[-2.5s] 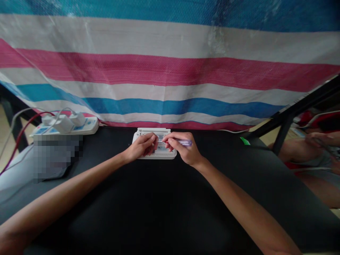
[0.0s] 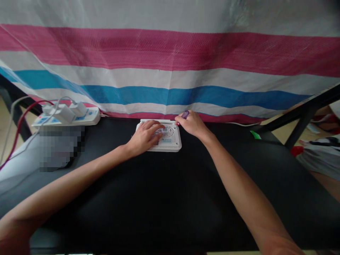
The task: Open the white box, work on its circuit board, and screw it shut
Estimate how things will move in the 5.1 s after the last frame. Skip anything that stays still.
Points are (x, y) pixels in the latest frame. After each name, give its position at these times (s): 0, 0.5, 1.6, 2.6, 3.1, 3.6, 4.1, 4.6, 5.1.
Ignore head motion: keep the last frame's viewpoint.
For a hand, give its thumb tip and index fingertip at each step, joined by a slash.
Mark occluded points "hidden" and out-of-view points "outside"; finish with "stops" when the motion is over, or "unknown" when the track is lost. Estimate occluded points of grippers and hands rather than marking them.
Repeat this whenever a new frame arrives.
right hand: (177, 118)/(177, 126) (173, 106)/(171, 112) (178, 114)/(173, 110) (180, 113)/(178, 115) (176, 116)/(173, 113) (177, 118)/(173, 114) stops

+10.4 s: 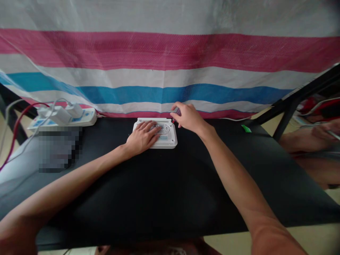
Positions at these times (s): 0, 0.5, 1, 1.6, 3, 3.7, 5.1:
left hand: (159, 137)/(161, 129) (159, 137)/(161, 129) (159, 137)/(161, 129) (159, 137)/(162, 130) (130, 130)/(129, 133) (154, 125)/(152, 128) (157, 124)/(153, 131)
right hand: (171, 116)/(170, 111) (172, 118)/(167, 110) (171, 117)/(169, 111) (171, 118)/(170, 113) (172, 113)/(174, 109) (165, 114)/(170, 109) (163, 118)/(164, 109)

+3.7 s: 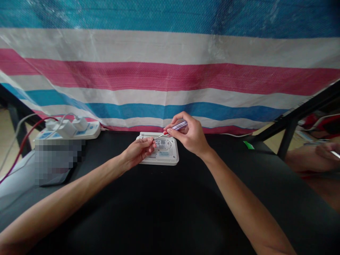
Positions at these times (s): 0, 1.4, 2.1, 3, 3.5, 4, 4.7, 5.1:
purple screwdriver: (174, 129) (174, 131) (174, 132) (182, 140) (179, 143) (179, 148) (178, 145) (182, 144)
left hand: (156, 139)/(154, 142) (159, 139)/(155, 145) (154, 135)/(158, 137) (161, 163)/(164, 143) stops
right hand: (167, 130)/(172, 125) (165, 134)/(166, 125) (167, 135)/(171, 129) (178, 142)/(177, 137) (173, 148)/(174, 146) (177, 139)/(176, 142) (175, 148)/(170, 145) (176, 148)/(176, 147)

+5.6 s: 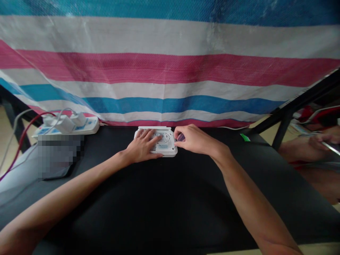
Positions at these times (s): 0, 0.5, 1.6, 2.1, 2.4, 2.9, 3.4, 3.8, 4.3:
right hand: (175, 142)/(174, 141) (174, 142)/(171, 139) (174, 142)/(170, 138) (175, 143)/(168, 138) (172, 140)/(171, 137) (171, 142)/(173, 142) (172, 141)/(173, 140) (174, 140)/(177, 140) (174, 138)/(177, 139)

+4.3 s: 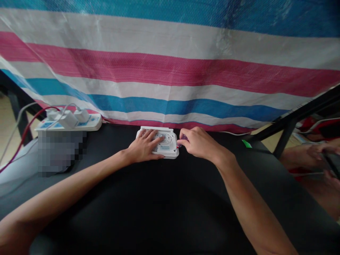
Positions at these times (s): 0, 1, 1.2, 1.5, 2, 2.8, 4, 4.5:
purple screwdriver: (183, 140) (182, 140) (182, 140) (181, 140) (182, 138) (185, 131) (180, 136) (183, 135)
left hand: (163, 157)/(163, 137) (162, 157)/(163, 137) (162, 157)/(163, 137) (162, 157)/(164, 138) (160, 149)/(161, 135) (132, 139)/(130, 143) (158, 138)/(154, 143) (159, 135)/(157, 143)
right hand: (177, 140)/(179, 141) (177, 140)/(177, 142) (177, 140)/(176, 140) (176, 139)/(178, 144) (171, 143)/(174, 145) (176, 130)/(178, 134) (174, 134)/(172, 137) (176, 133)/(174, 135)

